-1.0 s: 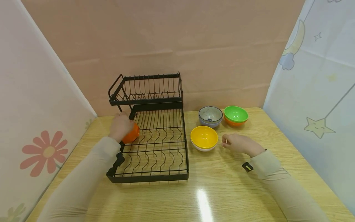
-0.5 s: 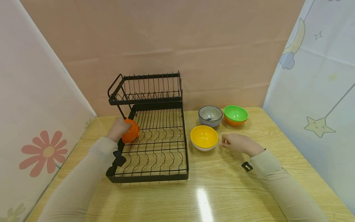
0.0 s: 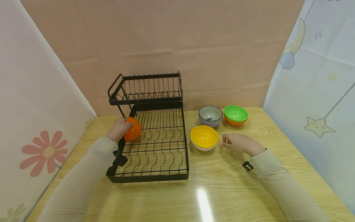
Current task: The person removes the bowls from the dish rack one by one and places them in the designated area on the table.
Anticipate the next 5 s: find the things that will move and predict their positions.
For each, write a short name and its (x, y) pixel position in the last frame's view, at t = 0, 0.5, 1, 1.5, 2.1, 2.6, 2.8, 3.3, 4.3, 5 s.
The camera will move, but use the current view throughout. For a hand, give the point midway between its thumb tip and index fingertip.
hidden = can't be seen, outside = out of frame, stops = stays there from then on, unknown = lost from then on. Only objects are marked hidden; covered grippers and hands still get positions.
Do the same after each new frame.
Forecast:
orange plastic bowl: (132, 129) (155, 125) (172, 117) (177, 118) (181, 127) (182, 127) (182, 127) (183, 129) (185, 130) (191, 129)
left hand: (132, 124) (157, 122) (178, 129) (180, 133) (180, 138) (182, 139) (182, 139) (184, 140) (185, 144) (168, 132)
right hand: (227, 146) (227, 146) (227, 146) (227, 147) (229, 142) (205, 126) (196, 135) (192, 142) (194, 144) (198, 143)

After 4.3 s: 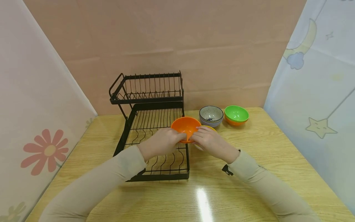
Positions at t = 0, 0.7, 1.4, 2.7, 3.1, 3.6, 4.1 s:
orange plastic bowl: (186, 129) (191, 128) (193, 128) (230, 124) (232, 128) (231, 133) (232, 135)
left hand: (186, 143) (168, 131) (166, 147) (166, 148) unknown
right hand: (194, 143) (198, 142) (201, 141) (235, 133) (237, 136) (237, 142) (236, 142)

